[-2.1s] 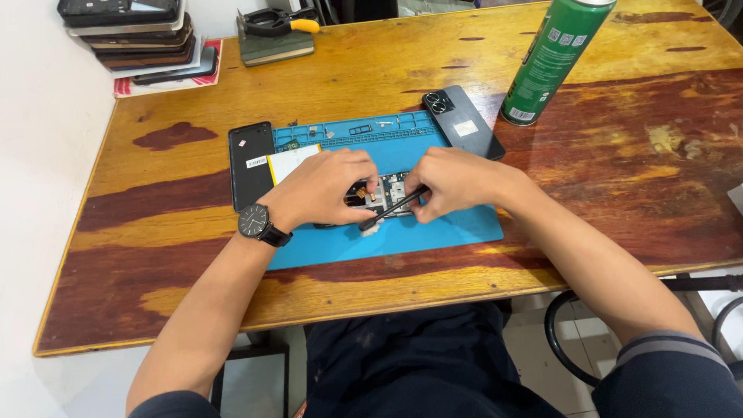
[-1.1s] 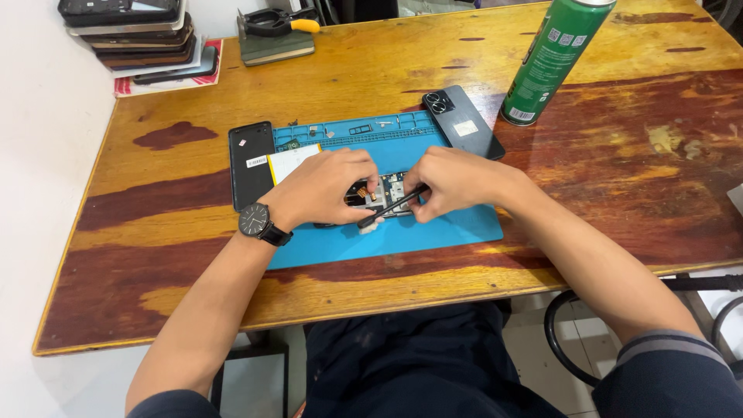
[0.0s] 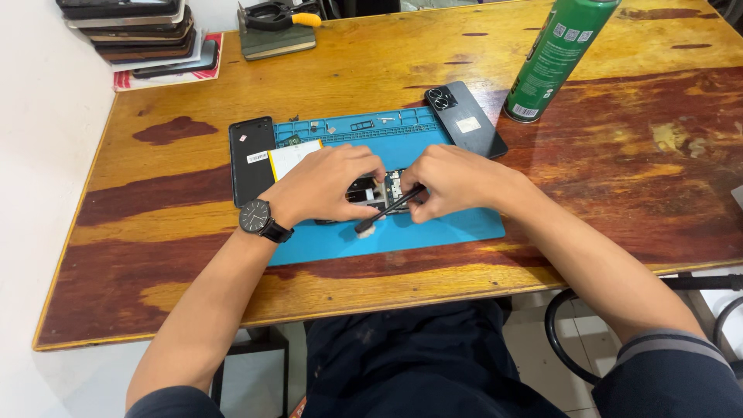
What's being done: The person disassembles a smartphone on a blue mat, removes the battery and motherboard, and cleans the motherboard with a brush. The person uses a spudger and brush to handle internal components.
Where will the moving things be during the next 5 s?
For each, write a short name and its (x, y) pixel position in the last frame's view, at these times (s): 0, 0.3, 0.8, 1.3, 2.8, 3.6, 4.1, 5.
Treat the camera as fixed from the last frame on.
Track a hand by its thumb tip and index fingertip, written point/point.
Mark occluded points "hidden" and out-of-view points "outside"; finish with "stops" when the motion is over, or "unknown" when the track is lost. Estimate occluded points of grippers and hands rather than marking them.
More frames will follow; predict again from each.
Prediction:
black cleaning brush: (392, 207) (391, 204) (386, 193) (387, 198) (403, 187) (412, 179) (425, 172) (417, 169)
phone motherboard: (397, 186) (397, 186) (401, 192) (403, 197) (412, 176) (429, 198) (427, 192) (424, 182)
left hand: (375, 213)/(372, 181) (385, 209)/(389, 189) (365, 204)/(365, 193) (383, 217)/(380, 180) (395, 226)/(394, 206) (380, 150)/(383, 161) (382, 155)/(377, 160) (385, 157)/(380, 158)
right hand: (418, 212)/(417, 201) (407, 209)/(405, 198) (388, 224)/(389, 179) (400, 237)/(389, 199) (418, 205)/(390, 150) (390, 179)/(393, 153) (440, 215)/(435, 179) (441, 202)/(430, 164)

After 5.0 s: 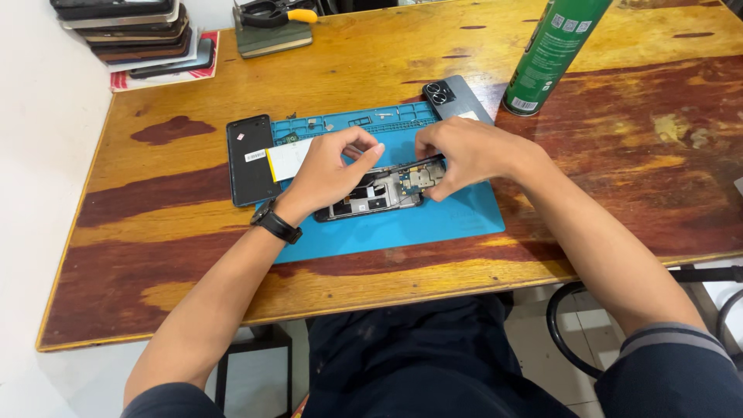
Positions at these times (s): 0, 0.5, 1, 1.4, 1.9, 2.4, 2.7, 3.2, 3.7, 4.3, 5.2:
black cleaning brush: (416, 164) (409, 164) (414, 104) (413, 97) (429, 66) (412, 88) (409, 90) (410, 110) (414, 99) (398, 124) (396, 127)
phone motherboard: (423, 176) (395, 146) (358, 110) (364, 116) (371, 115) (386, 134) (389, 137) (368, 127) (370, 133) (367, 123) (351, 117)
left hand: (383, 151)/(378, 153) (377, 140)/(380, 143) (345, 110)/(357, 108) (350, 114)/(362, 109) (356, 120)/(364, 108) (368, 151)/(385, 110) (378, 139)/(391, 116) (359, 128)/(368, 112) (363, 134)/(372, 119) (356, 125)/(368, 115) (348, 128)/(344, 120)
right hand: (440, 197)/(429, 158) (412, 170)/(398, 124) (413, 114)/(419, 108) (418, 99)/(431, 102) (433, 72)/(441, 99) (405, 119)/(411, 131) (403, 120)/(406, 126) (409, 109)/(431, 118) (413, 98)/(442, 102) (398, 123)/(419, 117) (398, 125)/(418, 124)

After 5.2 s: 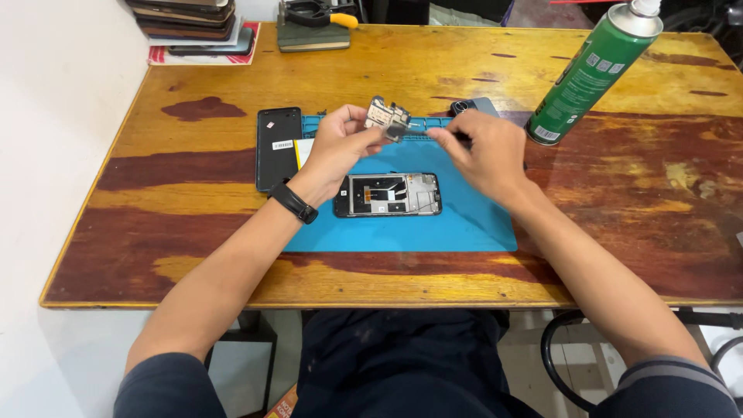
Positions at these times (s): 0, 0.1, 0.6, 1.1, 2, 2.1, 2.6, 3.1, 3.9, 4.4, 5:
black cleaning brush: (430, 135) (429, 135) (428, 132) (430, 136) (425, 137) (437, 129) (439, 126) (439, 130) (446, 121) stops
phone motherboard: (388, 118) (385, 121) (388, 126) (389, 132) (395, 139) (394, 139) (400, 137) (402, 139) (396, 132) (381, 109) (376, 117)
left hand: (382, 129)/(378, 121) (383, 131)/(373, 118) (388, 139)/(387, 114) (388, 144)/(390, 121) (394, 150)/(398, 129) (395, 146)/(398, 126) (398, 145)/(400, 121) (398, 145)/(402, 125) (394, 137)/(397, 117) (377, 113)/(378, 92) (363, 126)/(369, 129)
right hand: (432, 133)/(451, 135) (431, 134)/(450, 139) (428, 131)/(446, 136) (426, 132)/(447, 137) (424, 138)/(445, 138) (435, 128)/(453, 131) (438, 127)/(454, 129) (438, 133)/(456, 133) (447, 122)/(466, 124) (451, 114)/(468, 116) (448, 116)/(461, 120)

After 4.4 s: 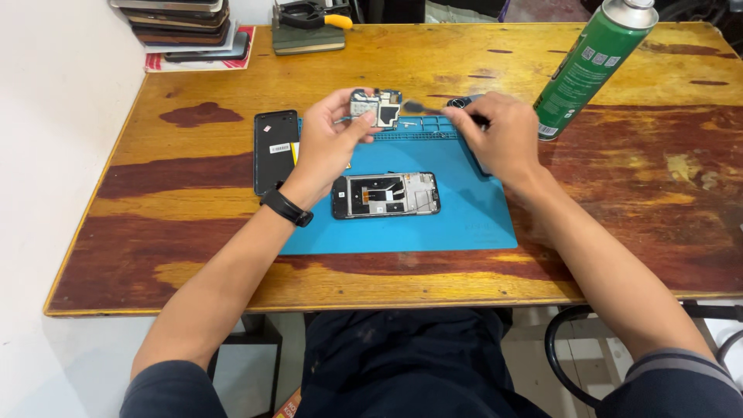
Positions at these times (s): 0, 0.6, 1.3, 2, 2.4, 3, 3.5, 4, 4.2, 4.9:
black cleaning brush: (443, 111) (441, 115) (432, 144) (429, 127) (426, 130) (429, 129) (432, 128) (427, 133) (419, 140) (444, 125)
phone motherboard: (376, 109) (371, 117) (400, 142) (405, 150) (391, 124) (391, 125) (394, 121) (397, 123) (398, 123) (388, 120)
left hand: (373, 113)/(373, 93) (358, 127)/(365, 130) (388, 153)/(389, 149) (405, 151)/(398, 140) (390, 137)/(381, 107) (396, 145)/(386, 102) (400, 143)/(388, 101) (401, 147)/(390, 88) (405, 152)/(396, 98) (393, 136)/(382, 103)
right hand: (447, 113)/(463, 114) (444, 114)/(456, 119) (413, 158)/(428, 165) (434, 129)/(429, 137) (431, 132)/(443, 139) (430, 131)/(446, 140) (434, 130)/(448, 139) (430, 137)/(442, 145) (421, 144)/(436, 150) (447, 128)/(457, 128)

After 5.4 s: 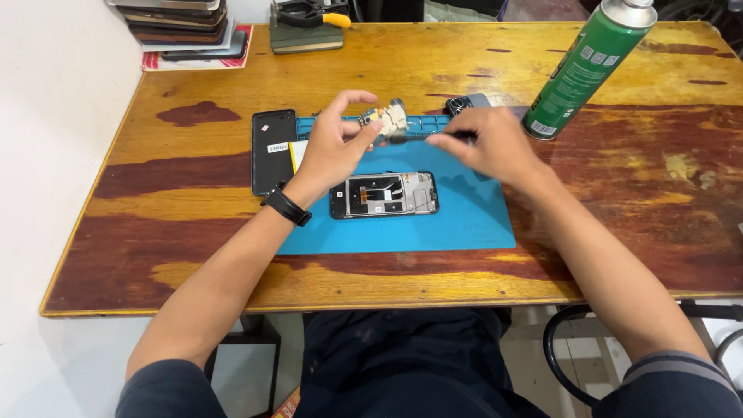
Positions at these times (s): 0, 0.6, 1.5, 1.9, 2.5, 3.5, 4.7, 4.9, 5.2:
black cleaning brush: (427, 137) (417, 154) (417, 152) (419, 157) (438, 146) (425, 150) (423, 148) (437, 138) (423, 144)
phone motherboard: (384, 121) (390, 144) (388, 144) (390, 147) stops
left hand: (380, 127)/(375, 102) (385, 144)/(390, 142) (384, 144)/(389, 139) (386, 145)/(390, 145) (384, 144)/(383, 132) (386, 143)/(390, 144) (394, 163)/(397, 150) stops
right hand: (431, 143)/(444, 134) (419, 162)/(437, 150) (420, 159)/(443, 148) (421, 163)/(446, 155) (440, 149)/(465, 147) (425, 154)/(450, 149) (425, 152)/(448, 148) (433, 143)/(457, 139) (424, 149)/(450, 144)

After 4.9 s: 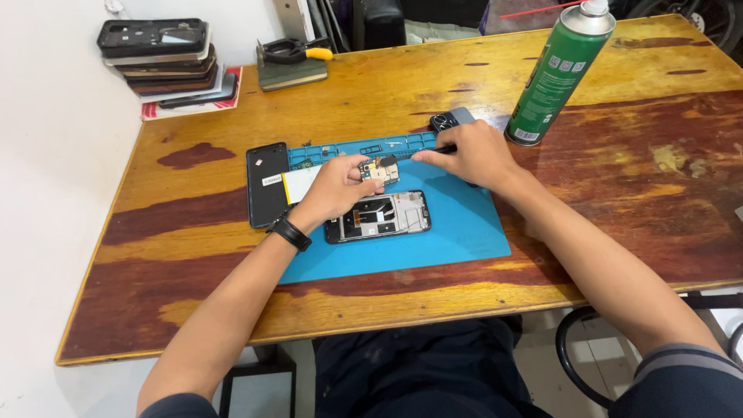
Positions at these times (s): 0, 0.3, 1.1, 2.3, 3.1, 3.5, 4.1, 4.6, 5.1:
black cleaning brush: (419, 156) (406, 162) (413, 137) (419, 157) (414, 159) (407, 164) (424, 159) (416, 160) (413, 158)
phone motherboard: (378, 171) (380, 168) (392, 159) (376, 172) stops
left hand: (380, 184)/(381, 167) (381, 180)/(383, 168) (361, 173)/(378, 135) (372, 155)/(382, 177) (371, 158)/(377, 181) (371, 159)/(375, 175) (374, 157)/(371, 182) (372, 155)/(359, 184) (370, 154)/(356, 185)
right hand: (416, 161)/(439, 154) (407, 167)/(433, 160) (407, 158)/(406, 163) (416, 160)/(443, 154) (411, 162)/(441, 154) (405, 170)/(435, 163) (419, 161)/(449, 158) (413, 162)/(444, 158) (409, 160)/(443, 160)

